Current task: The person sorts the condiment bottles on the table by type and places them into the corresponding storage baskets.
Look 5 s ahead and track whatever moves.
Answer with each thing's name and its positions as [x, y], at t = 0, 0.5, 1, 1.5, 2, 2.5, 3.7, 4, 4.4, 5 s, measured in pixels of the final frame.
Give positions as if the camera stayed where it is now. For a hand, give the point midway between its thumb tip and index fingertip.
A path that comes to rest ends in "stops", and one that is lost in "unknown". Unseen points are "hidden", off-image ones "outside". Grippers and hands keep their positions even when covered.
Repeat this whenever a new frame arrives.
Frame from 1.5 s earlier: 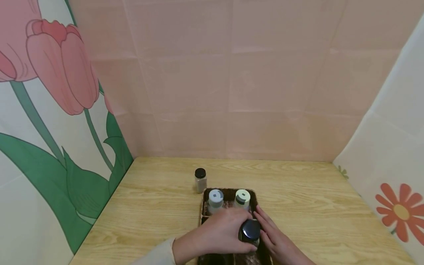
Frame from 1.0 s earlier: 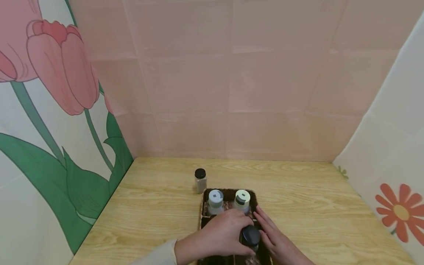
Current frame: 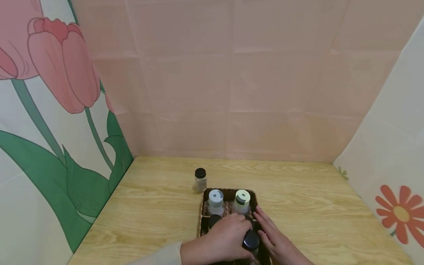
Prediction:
left hand: [263, 247] [265, 250] [264, 250] [262, 252] [263, 250] [265, 248] [250, 214] [240, 203] [231, 194] [218, 178]

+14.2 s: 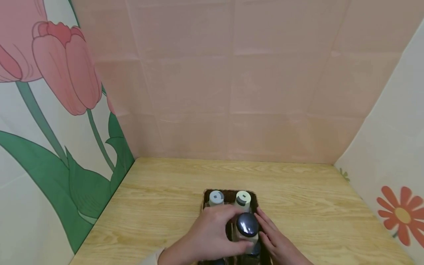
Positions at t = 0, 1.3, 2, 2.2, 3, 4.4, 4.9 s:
black-lidded jar of beige spice: [245, 230] [256, 252] [256, 252] [257, 254] [258, 257] [258, 262] hidden
left hand: [263, 230] [270, 252] [272, 254] [272, 256] [271, 260] outside unknown

